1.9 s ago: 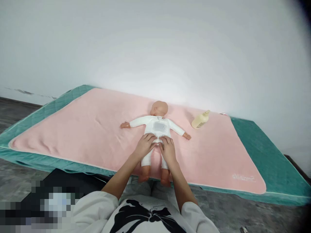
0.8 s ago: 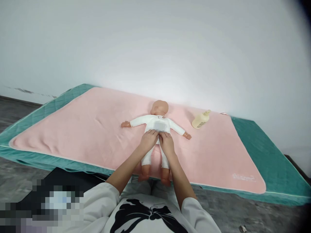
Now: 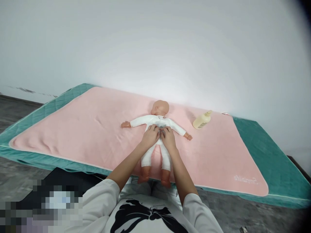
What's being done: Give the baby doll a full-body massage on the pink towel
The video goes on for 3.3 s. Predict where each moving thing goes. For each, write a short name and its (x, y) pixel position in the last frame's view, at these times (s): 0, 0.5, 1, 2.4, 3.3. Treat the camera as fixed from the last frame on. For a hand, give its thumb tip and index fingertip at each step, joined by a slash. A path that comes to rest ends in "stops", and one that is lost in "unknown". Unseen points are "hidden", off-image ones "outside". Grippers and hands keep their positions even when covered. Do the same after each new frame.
left hand: (158, 133)/(160, 130) (158, 130)/(160, 125) (159, 127)/(160, 125) (160, 123)/(161, 122) (143, 127)/(146, 126)
right hand: (162, 132)/(159, 130) (162, 129)/(160, 125) (163, 127)/(159, 123) (162, 123)/(160, 121) (161, 124)/(160, 120)

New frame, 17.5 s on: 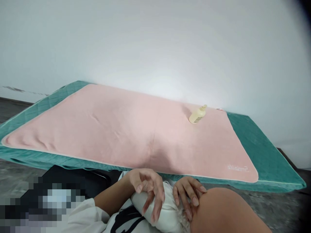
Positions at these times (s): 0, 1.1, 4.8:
baby doll in white clothes: (177, 215) (170, 208) (160, 125)
right hand: (196, 181)/(185, 180) (205, 188)/(200, 179) unknown

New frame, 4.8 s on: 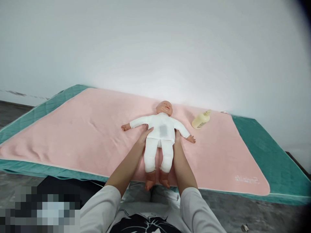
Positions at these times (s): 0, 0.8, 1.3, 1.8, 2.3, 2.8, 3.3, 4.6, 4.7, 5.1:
left hand: (154, 127)/(153, 123) (155, 130)/(153, 126) (158, 136)/(154, 128) unknown

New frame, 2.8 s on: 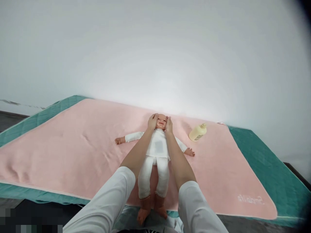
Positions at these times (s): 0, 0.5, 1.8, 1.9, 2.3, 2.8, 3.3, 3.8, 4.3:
right hand: (169, 116)/(165, 116) (164, 118)/(164, 116) (163, 119)/(165, 117) stops

